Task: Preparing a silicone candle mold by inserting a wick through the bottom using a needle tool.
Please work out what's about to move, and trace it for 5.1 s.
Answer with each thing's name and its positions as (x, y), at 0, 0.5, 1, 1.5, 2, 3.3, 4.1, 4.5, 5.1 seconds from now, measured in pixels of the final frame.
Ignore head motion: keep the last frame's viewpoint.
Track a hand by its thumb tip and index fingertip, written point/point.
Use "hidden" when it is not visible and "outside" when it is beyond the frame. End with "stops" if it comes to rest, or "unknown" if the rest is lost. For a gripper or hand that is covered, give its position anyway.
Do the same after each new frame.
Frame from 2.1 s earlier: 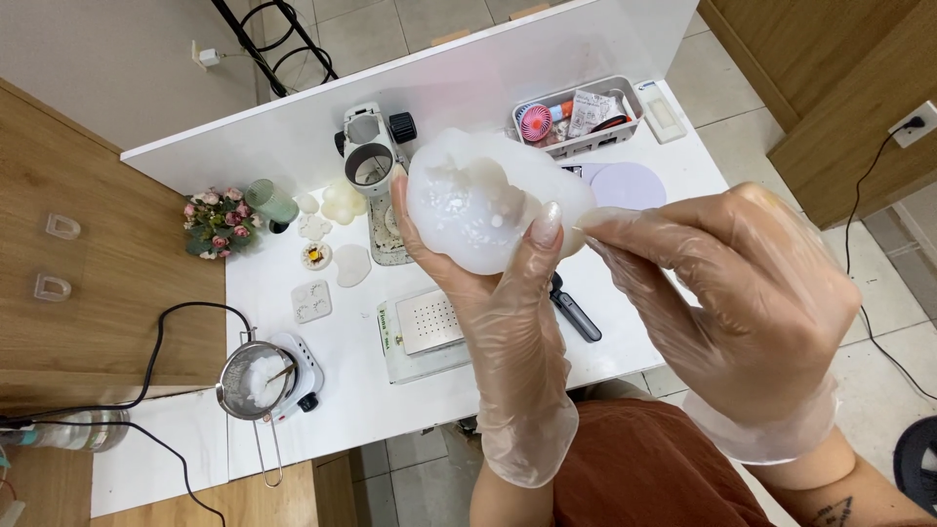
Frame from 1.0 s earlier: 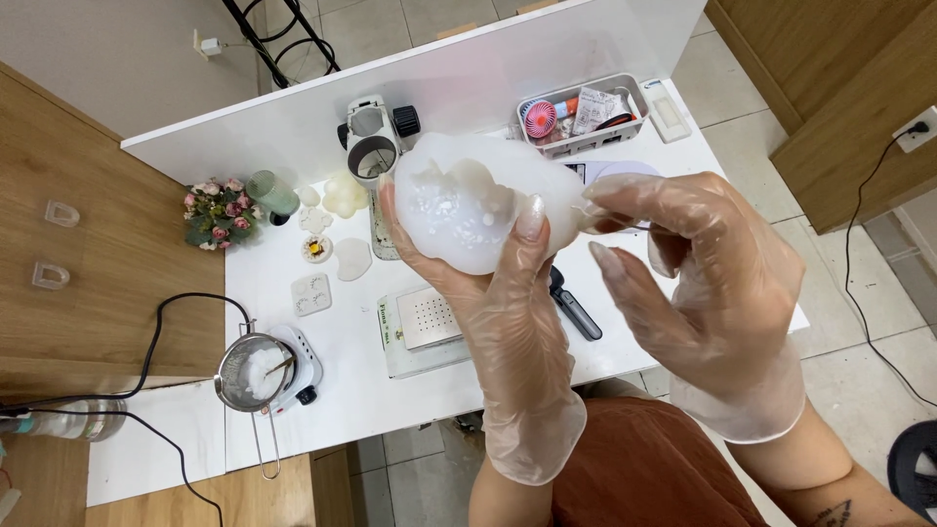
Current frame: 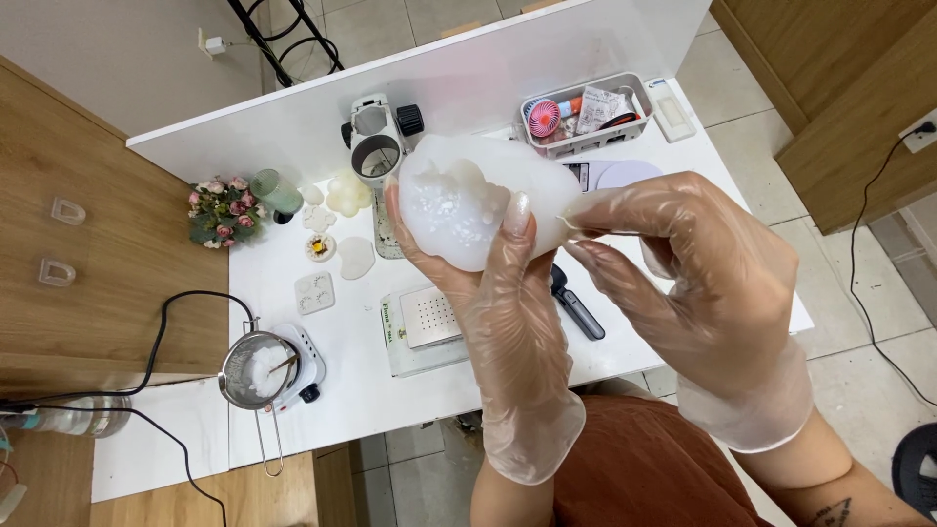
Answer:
translucent white silicone mold: (486, 201) (489, 202) (508, 202) (544, 206) (530, 208) (539, 232) (571, 237) (553, 236) (564, 237)
thin white candle wick: (600, 231) (608, 233) (576, 237) (601, 251) (597, 257) (631, 239) (592, 249) (589, 263) (595, 254)
left hand: (519, 216)/(391, 190) (519, 215)/(398, 186) (523, 224)/(427, 179) (572, 239)/(478, 169) (571, 242)/(442, 175) (565, 265)/(535, 234) (578, 256)/(590, 254) (576, 260)/(574, 259) (572, 255)/(576, 253)
right hand: (573, 235)/(606, 215) (578, 238)/(609, 213) (588, 245)/(610, 233) (623, 252)/(640, 234) (622, 273)/(631, 232) (646, 219)/(627, 227) (599, 283)/(619, 260) (607, 279)/(623, 254) (610, 275)/(631, 249)

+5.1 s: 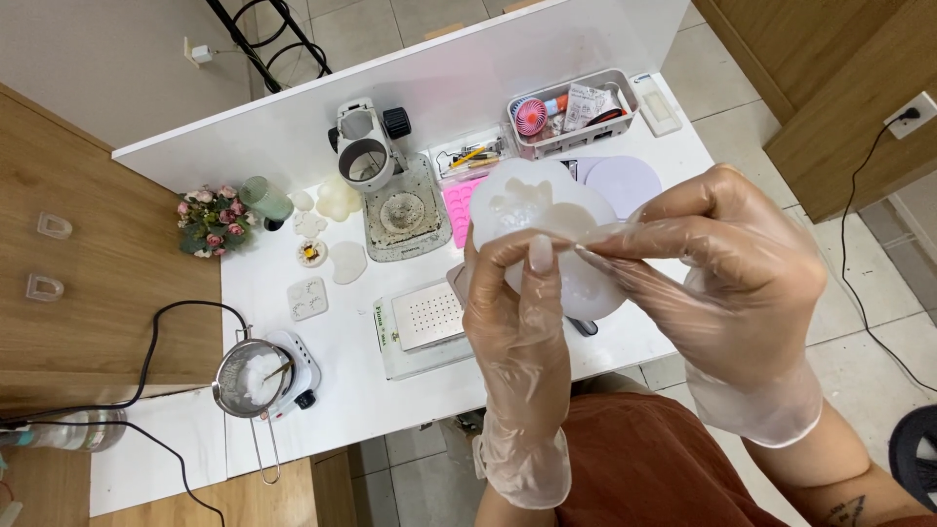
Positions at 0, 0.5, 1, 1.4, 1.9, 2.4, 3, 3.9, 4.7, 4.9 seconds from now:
translucent white silicone mold: (545, 230) (536, 214) (521, 220) (519, 219) (507, 212) (531, 224) (534, 225) (527, 226) (521, 222) (516, 216)
thin white candle wick: (574, 246) (591, 260) (597, 255) (575, 251) (590, 243) (580, 231) (612, 247) (561, 255) (558, 246) (587, 241)
left hand: (553, 248)/(557, 245) (528, 253)/(486, 192) (540, 260)/(473, 201) (533, 260)/(476, 202) (552, 270)/(513, 227) (568, 278)/(565, 237) (562, 264)/(563, 247) (541, 255)/(547, 261) (527, 251)/(538, 253) (506, 251)/(482, 205)
right hand: (590, 266)/(609, 240) (603, 270)/(614, 239) (587, 260)/(600, 223) (573, 269)/(603, 238) (595, 254)/(605, 236) (591, 246)/(595, 235) (589, 263)/(587, 257) (575, 285)/(584, 252) (580, 271)/(582, 246) (592, 248)/(616, 229)

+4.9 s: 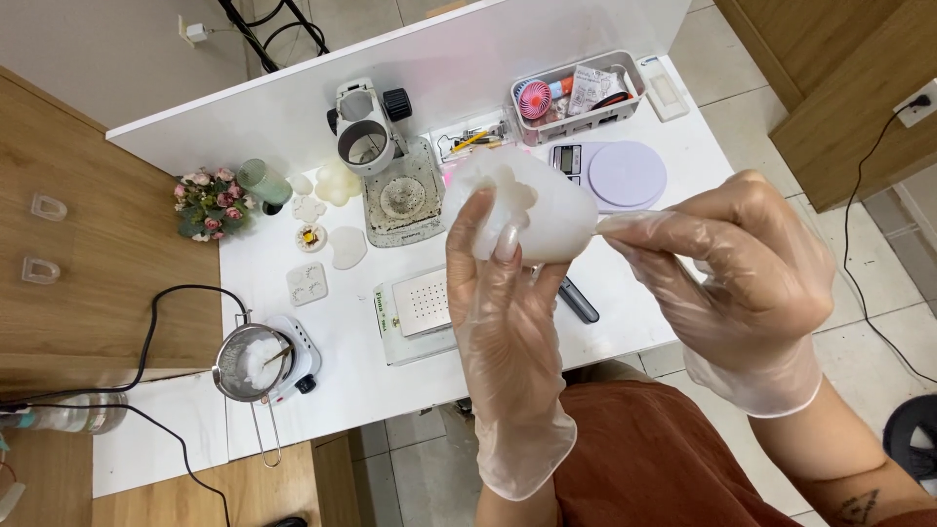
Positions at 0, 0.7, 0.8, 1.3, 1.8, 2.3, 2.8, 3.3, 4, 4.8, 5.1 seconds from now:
translucent white silicone mold: (523, 205) (545, 211) (544, 211) (531, 212) (499, 219) (488, 226) (485, 228) (480, 239) (470, 226) (446, 339) (436, 298)
thin white candle wick: (596, 231) (588, 238) (589, 237) (583, 239) (578, 236) (584, 239) (587, 238) (579, 248) (608, 241) (593, 275) (564, 291)
left hand: (512, 241)/(487, 193) (577, 265)/(503, 206) (573, 267)/(503, 208) (562, 265)/(505, 216) (572, 268)/(501, 227) (576, 273)/(498, 235) (579, 273)/(508, 239) (584, 280)/(517, 253) (553, 266)/(478, 241) (426, 349)/(443, 331) (416, 300)/(427, 294)
right hand: (600, 239)/(627, 219) (596, 242)/(633, 230) (596, 241)/(632, 229) (595, 240)/(624, 227) (597, 255)/(620, 233) (597, 246)/(625, 233) (600, 243)/(622, 231) (588, 255)/(613, 238) (610, 262)/(613, 217) (606, 277)/(597, 295) (575, 292)/(564, 302)

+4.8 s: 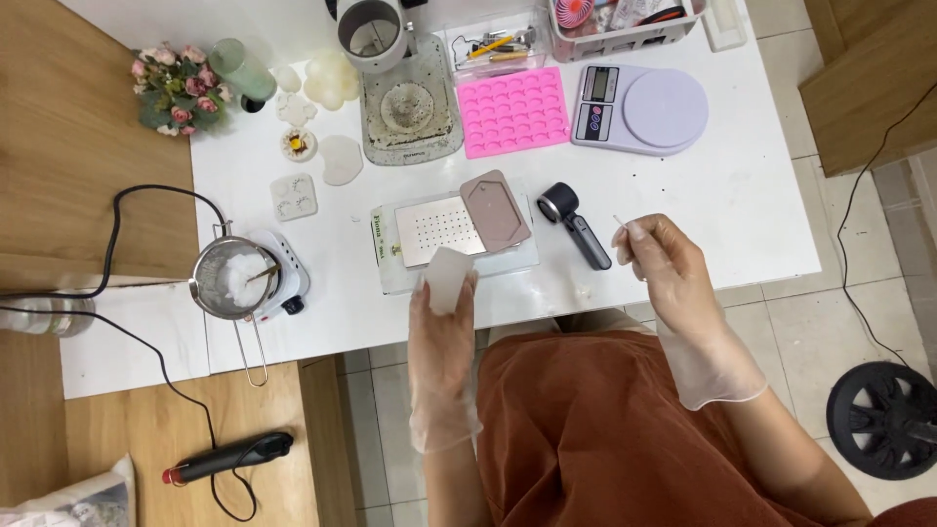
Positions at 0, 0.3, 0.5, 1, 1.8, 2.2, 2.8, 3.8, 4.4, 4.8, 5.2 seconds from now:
translucent white silicone mold: (447, 277) (435, 227) (429, 228) (440, 223) stops
thin white candle wick: (621, 224) (584, 237) (576, 232) (566, 222) hidden hidden (481, 170) (608, 168) (639, 192) (633, 208) (628, 211)
wooden-handled needle tool: hidden hidden hidden hidden hidden hidden hidden (619, 181) (638, 200) (636, 212) (646, 220)
left hand: (424, 286)/(441, 265) (414, 229)/(423, 220) (408, 235)/(412, 239) (430, 251)/(399, 243) (493, 229)/(502, 221) (443, 313)/(442, 295) (466, 157)/(476, 154) (591, 171)/(598, 148) (626, 201)/(634, 168) (615, 207)/(615, 181) (609, 213)/(608, 198)
right hand: (637, 228)/(621, 246) (597, 240)/(582, 249) (588, 237)/(575, 245) (574, 226)/(564, 236) (517, 193)/(496, 206) (524, 51)/(524, 48) (534, 34)/(532, 28) (631, 185)/(614, 165) (651, 219)/(639, 198) (638, 221)/(630, 196) (615, 233)/(625, 183)

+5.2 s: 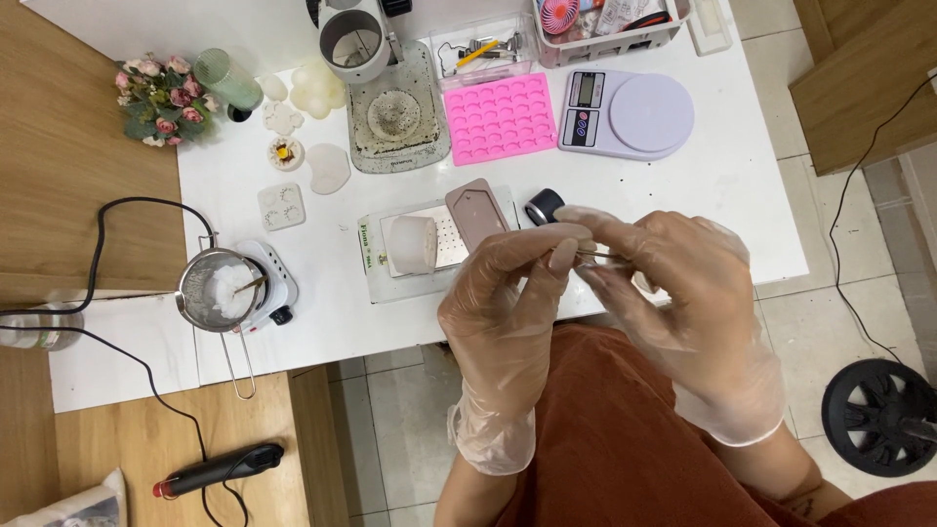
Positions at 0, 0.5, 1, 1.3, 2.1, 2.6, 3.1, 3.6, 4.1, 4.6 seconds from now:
thin white candle wick: (591, 253) (553, 238) (546, 232) (536, 230) (521, 211) (528, 216) (528, 218) (535, 223) hidden hidden
wooden-handled needle tool: (612, 259) (565, 244) (559, 241) (548, 243) (541, 231) (548, 235) (546, 235) (549, 237) (554, 250) (551, 271)
left hand: (573, 255)/(571, 240) (544, 239)/(540, 242) (546, 245)/(534, 230) (535, 247)/(529, 220) (523, 225)/(515, 186) (530, 232)/(521, 193) (532, 234)/(523, 196) (536, 241)/(531, 210) (540, 242)/(535, 211) (530, 251)/(530, 233)
right hand: (582, 272)/(590, 221) (561, 252)/(564, 209) (565, 251)/(572, 222) (547, 248)/(556, 237) (552, 252)/(557, 233) (560, 254)/(561, 232) (560, 256)/(559, 231) (560, 260)/(559, 234) (561, 257)/(564, 235) (535, 272)/(536, 229)

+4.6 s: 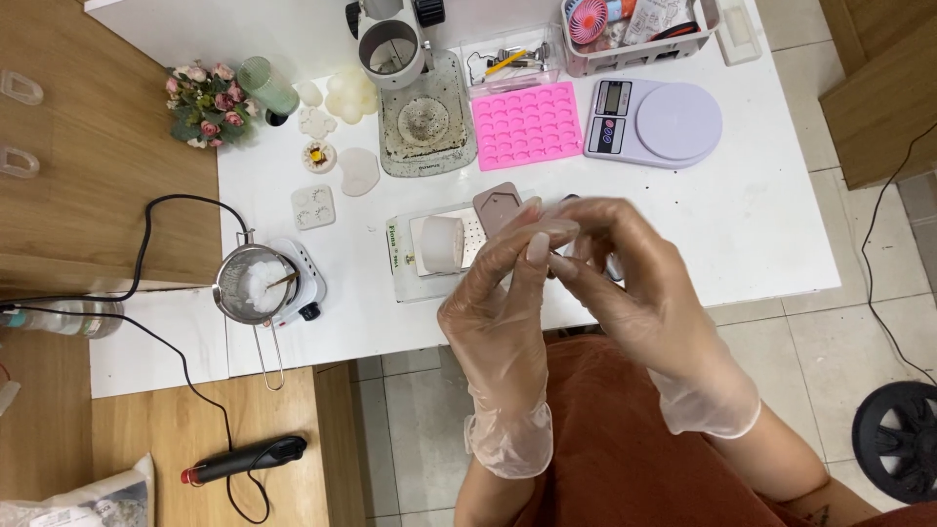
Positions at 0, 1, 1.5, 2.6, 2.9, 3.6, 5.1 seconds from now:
thin white candle wick: hidden hidden (515, 215) (504, 234) (502, 236) (525, 254) (541, 222)
wooden-handled needle tool: (567, 265) (561, 305) (561, 261) (555, 260) (561, 267) (555, 274) (593, 240)
left hand: (547, 246)/(547, 229) (528, 263)/(534, 250) (505, 235)/(500, 212) (502, 266)/(480, 236) (468, 280)/(437, 250) (518, 257)/(506, 233) (487, 268)/(433, 210)
right hand: (552, 268)/(554, 226) (551, 272)/(505, 286) (518, 252)/(539, 202) (528, 250)/(537, 234) (528, 250)/(540, 234) (536, 264)/(543, 246) (571, 239)/(580, 243)

